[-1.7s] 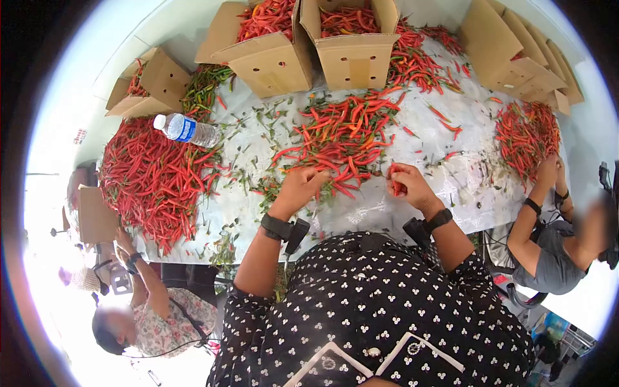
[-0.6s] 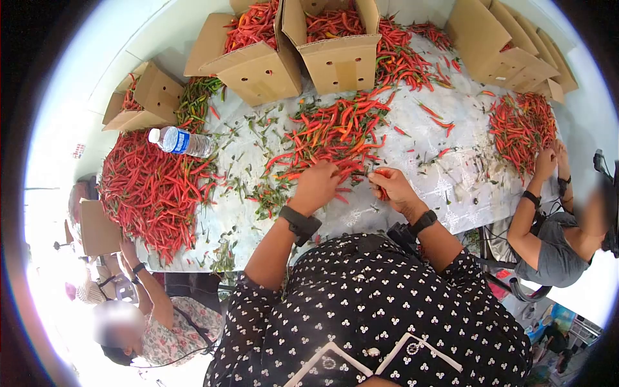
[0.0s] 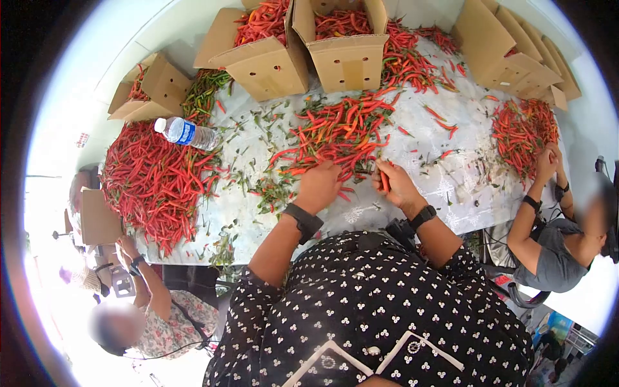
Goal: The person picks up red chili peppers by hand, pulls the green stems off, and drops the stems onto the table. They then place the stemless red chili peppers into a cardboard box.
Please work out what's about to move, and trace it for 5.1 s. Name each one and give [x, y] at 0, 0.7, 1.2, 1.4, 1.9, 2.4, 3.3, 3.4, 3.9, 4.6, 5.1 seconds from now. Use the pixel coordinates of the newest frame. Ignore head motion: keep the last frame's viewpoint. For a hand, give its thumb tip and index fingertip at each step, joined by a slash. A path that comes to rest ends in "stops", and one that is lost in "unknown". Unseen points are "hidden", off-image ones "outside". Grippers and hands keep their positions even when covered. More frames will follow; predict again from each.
handful of red chili peppers: [383, 180] [369, 188] [355, 172] [355, 170] [355, 168] [361, 166] [373, 177] [368, 176] [360, 168] [366, 157] [374, 172]
red chili pepper: hidden hidden hidden hidden hidden hidden [330, 156] [334, 156] [339, 171] hidden hidden
left hand: [338, 183]/[337, 173] [342, 181]/[338, 172] [328, 173]/[328, 174] [327, 175]/[328, 169] [337, 173]/[340, 171] [336, 173]/[330, 180] [335, 173]/[333, 178] [335, 175]/[336, 179] [328, 174]/[326, 166] [339, 173]/[337, 173] [330, 179]/[330, 172]
right hand: [378, 160]/[376, 169] [358, 174]/[359, 179] [349, 181]/[359, 175] [347, 180]/[354, 178] [346, 162]/[347, 163] [350, 164]/[357, 163] [367, 163]/[367, 166] [360, 163]/[361, 166] [345, 170]/[349, 167] [353, 156]/[359, 157] [370, 155]/[368, 158]

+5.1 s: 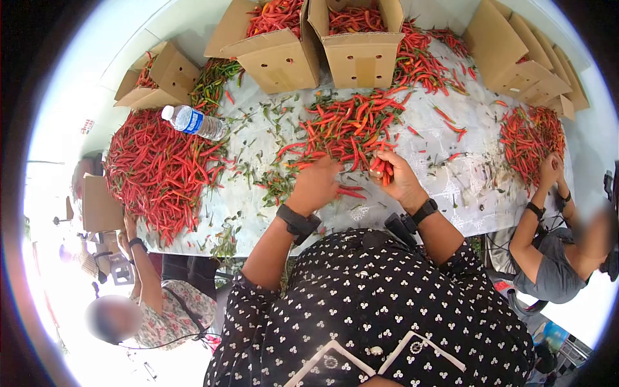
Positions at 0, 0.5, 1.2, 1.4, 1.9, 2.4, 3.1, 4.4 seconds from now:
handful of red chili peppers: [383, 170] [383, 175] [375, 176] [375, 177] [374, 182] [370, 184] [374, 184] [347, 141]
red chili pepper: [353, 194] [353, 194] [353, 194] [353, 194] [353, 194] [353, 194] [339, 204] hidden
left hand: [338, 174]/[338, 167] [342, 192]/[339, 186] [354, 178]/[350, 177] [353, 171]/[351, 164] [354, 169]/[356, 168] [347, 167]/[343, 164] [338, 208]/[328, 204] [310, 157]/[310, 161]
right hand: [379, 153]/[378, 156] [378, 160]/[377, 158] [362, 166]/[361, 166] [365, 164]/[362, 165] [362, 175]/[360, 175] [355, 175]/[354, 177] [360, 180]/[360, 178] [327, 146]/[337, 146]

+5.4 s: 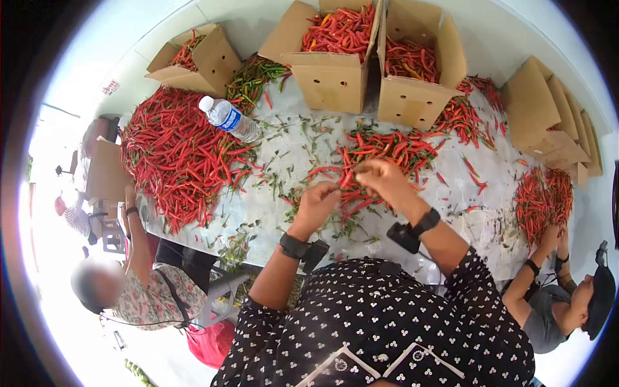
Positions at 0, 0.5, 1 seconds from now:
red chili pepper: [346, 179] [350, 200] [373, 216]
left hand: [337, 194]/[339, 193] [328, 202]/[321, 206] [331, 205]/[328, 195]
right hand: [359, 176]/[358, 176] [354, 193]/[355, 196] [366, 202]/[364, 205]

